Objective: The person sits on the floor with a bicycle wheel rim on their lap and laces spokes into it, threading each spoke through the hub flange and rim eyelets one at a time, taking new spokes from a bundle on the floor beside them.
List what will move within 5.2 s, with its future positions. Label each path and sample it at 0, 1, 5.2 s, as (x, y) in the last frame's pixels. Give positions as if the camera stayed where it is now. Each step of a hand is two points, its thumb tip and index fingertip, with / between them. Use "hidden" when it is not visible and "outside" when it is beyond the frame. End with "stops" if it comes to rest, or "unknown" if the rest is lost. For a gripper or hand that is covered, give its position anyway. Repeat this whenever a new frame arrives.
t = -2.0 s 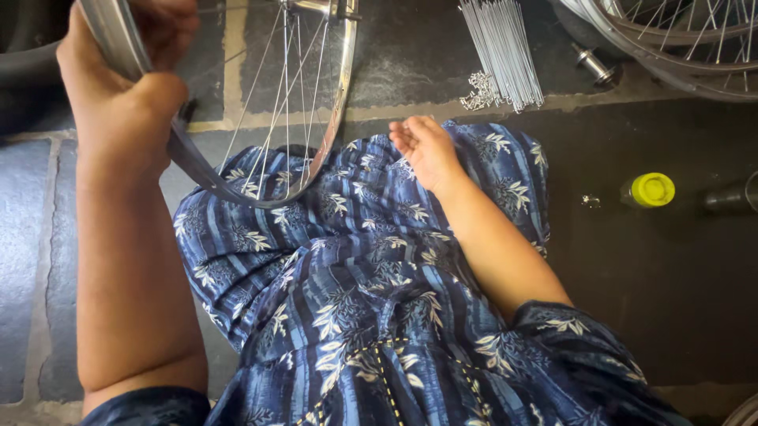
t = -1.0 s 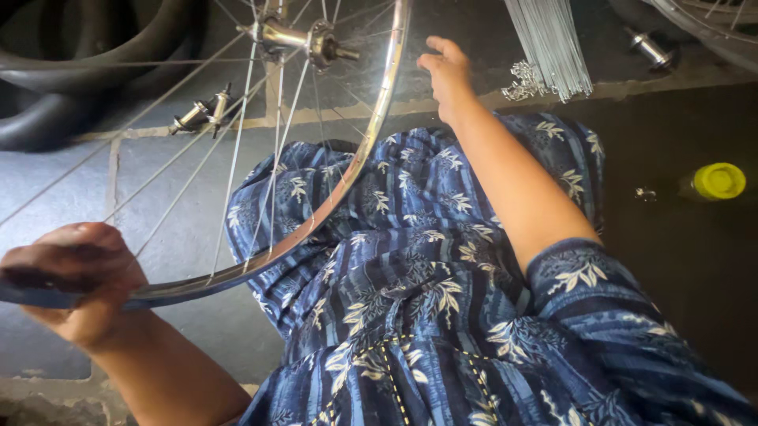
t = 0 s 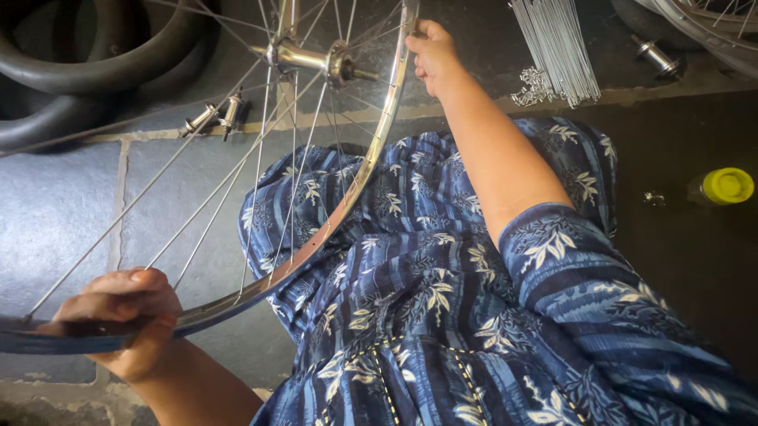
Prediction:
silver bicycle wheel with hub and spokes: (267, 95) (297, 103) (298, 114)
left hand: (160, 307)/(39, 316) (164, 304)/(93, 309) (91, 288)/(110, 287)
right hand: (399, 33)/(401, 16) outside (543, 42)/(536, 38)

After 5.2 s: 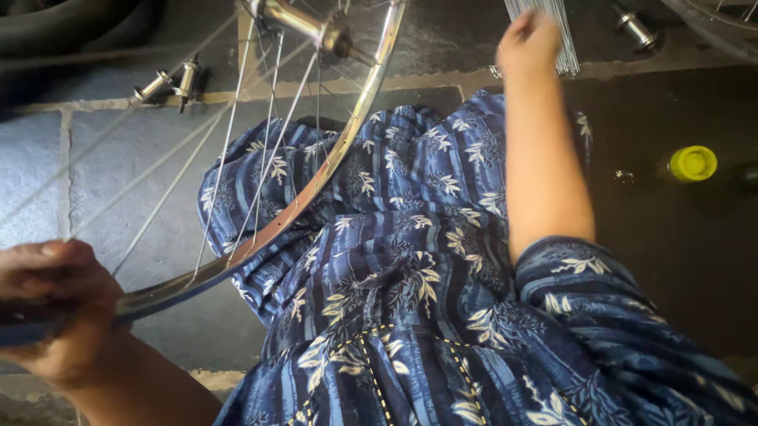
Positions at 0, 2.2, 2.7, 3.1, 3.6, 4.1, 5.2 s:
silver bicycle wheel with hub and spokes: (255, 77) outside outside outside outside outside outside
left hand: (4, 283)/(31, 281) outside (457, 10)/outside outside/(458, 3) outside outside outside
right hand: (530, 3)/outside (437, 109)/(421, 111) (463, 172)/(450, 169) (455, 179)/(442, 177) (503, 158)/(491, 143) (520, 78)/(519, 50) outside

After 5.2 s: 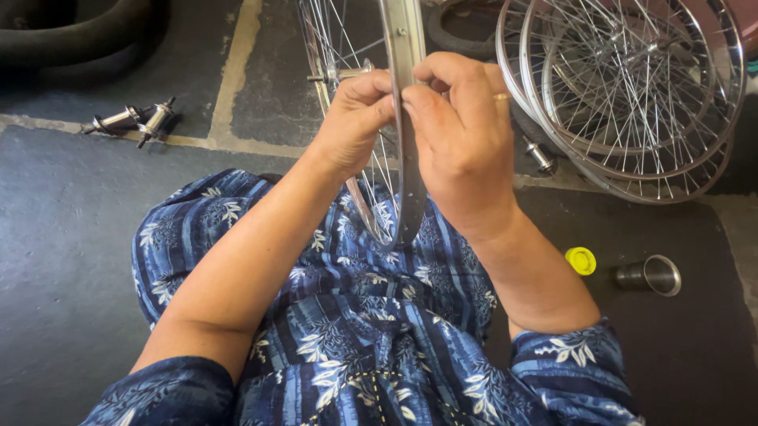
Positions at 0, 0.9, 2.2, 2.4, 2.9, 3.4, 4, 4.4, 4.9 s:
silver bicycle wheel with hub and spokes: (370, 83) (365, 79) (364, 80) (364, 78) (364, 81) (377, 71) (303, 56) (297, 50) (318, 49)
left hand: (396, 101)/(407, 96) (390, 100)/(410, 100) (382, 124)/(386, 139) (380, 129)/(381, 137) (380, 127)/(388, 128) (410, 126)/(408, 99) (194, 45)/outside (215, 141)/(189, 86) (201, 124)/(151, 38)
right hand: (413, 102)/(410, 92) (410, 140)/(403, 108) (390, 126)/(398, 103) (389, 126)/(395, 103) (385, 131)/(391, 107) (372, 137)/(381, 116) (426, 125)/(432, 110) (471, 123)/(476, 114) (478, 158)/(480, 156)

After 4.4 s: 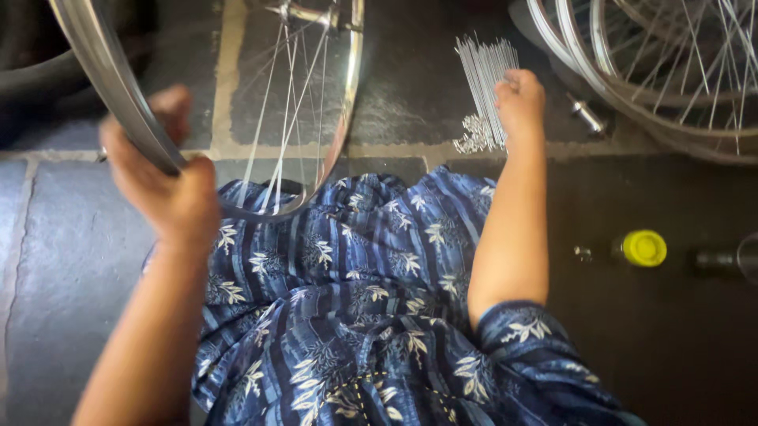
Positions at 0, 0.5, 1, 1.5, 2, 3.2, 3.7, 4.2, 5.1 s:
silver bicycle wheel with hub and spokes: (261, 47) (276, 46) (253, 39) (244, 45) (243, 56) (244, 61) (252, 54) (274, 49) (273, 72)
thin steel spoke: hidden hidden hidden (516, 79) (380, 17) (361, 53) (333, 39) (297, 40) (212, 64)
left hand: (192, 167)/(146, 117) (161, 159)/(70, 83) (132, 162)/(7, 72) (97, 166)/(44, 100) (100, 158)/(81, 101) (95, 180)/(4, 88) (132, 165)/(42, 84) (131, 90)/(145, 52) (136, 60)/(141, 60)
right hand: (497, 85)/(504, 72) (512, 122)/(516, 118) (510, 119)/(512, 119) (517, 92)/(520, 86) (420, 71)/(415, 57) (432, 76)/(418, 66) (402, 47)/(389, 45) (342, 72)/(333, 30) (333, 83)/(350, 3)

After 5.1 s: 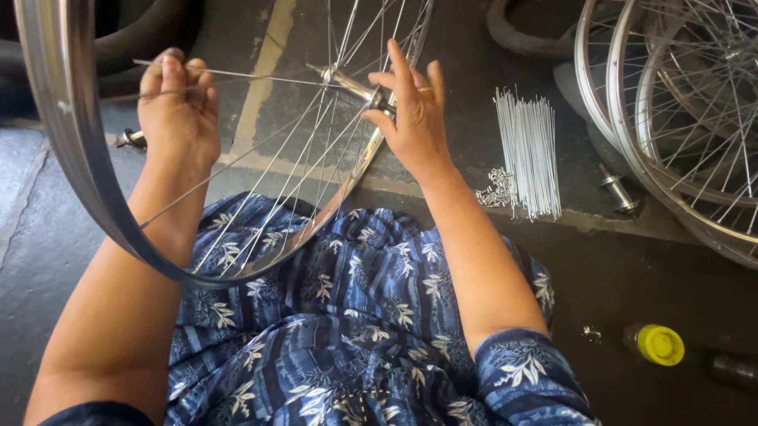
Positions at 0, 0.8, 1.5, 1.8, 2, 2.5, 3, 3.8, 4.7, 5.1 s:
silver bicycle wheel with hub and spokes: (302, 95) (293, 103) (287, 109) (282, 109) (290, 126) (281, 130) (259, 135) (282, 107) (356, 156) (354, 164)
thin steel spoke: (243, 75) (256, 41) (241, 122) (235, 152) (235, 150) (235, 146) (240, 143) hidden hidden hidden
left hand: (167, 60)/(172, 60) (186, 7)/outside (142, 112)/(168, 107) (125, 220)/(174, 181) (160, 227)/(165, 185) (132, 210)/(136, 170) (151, 186)/(155, 125) (232, 179)/(230, 125) (381, 247)/(383, 244) (361, 275)/(372, 267)
right hand: (361, 116)/(394, 45) (356, 119)/(373, 66) (359, 119)/(359, 85) (368, 119)/(361, 82) (469, 92)/(470, 81) (490, 173)/(489, 163) (494, 177)/(497, 169) (428, 145)/(427, 141) (352, 350)/(352, 346) (359, 359)/(357, 353)

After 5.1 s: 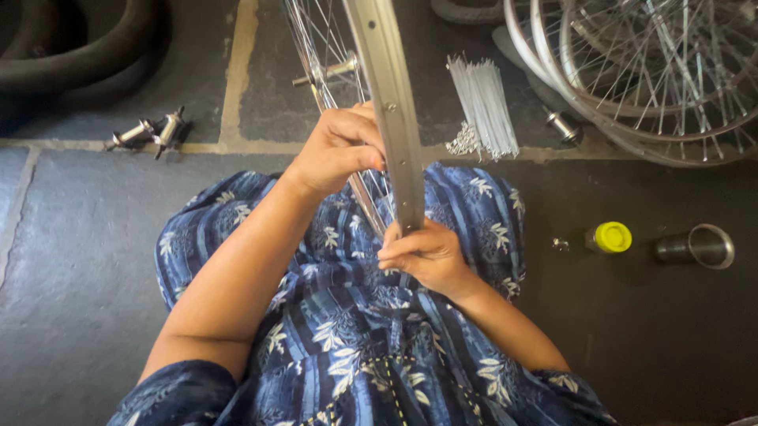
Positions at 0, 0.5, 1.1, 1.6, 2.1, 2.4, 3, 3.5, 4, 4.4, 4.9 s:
silver bicycle wheel with hub and spokes: (361, 89) (349, 104) (358, 92) (366, 88) (378, 93) (362, 93) (359, 89) stops
small metal spoke nipple: hidden (454, 193) hidden hidden hidden hidden (407, 158) hidden hidden hidden hidden
left hand: (381, 167)/(387, 166) (399, 159)/(399, 162) (396, 147)/(398, 141) (389, 153)/(382, 156) (405, 165)/(407, 157) (395, 165)/(398, 157) (386, 147)/(399, 142) (386, 151)/(396, 147) (389, 148)/(398, 143) (390, 146)/(401, 140) (389, 144)/(407, 142)
right hand: (383, 263)/(381, 255) (457, 201)/(462, 192) (372, 222)/(370, 218) (374, 221)/(370, 214) (388, 215)/(381, 211) (417, 226)/(423, 216) (413, 160)/(418, 155) (403, 155)/(402, 150) (403, 157)/(405, 150) (396, 162)/(392, 154) (410, 177)/(396, 160)

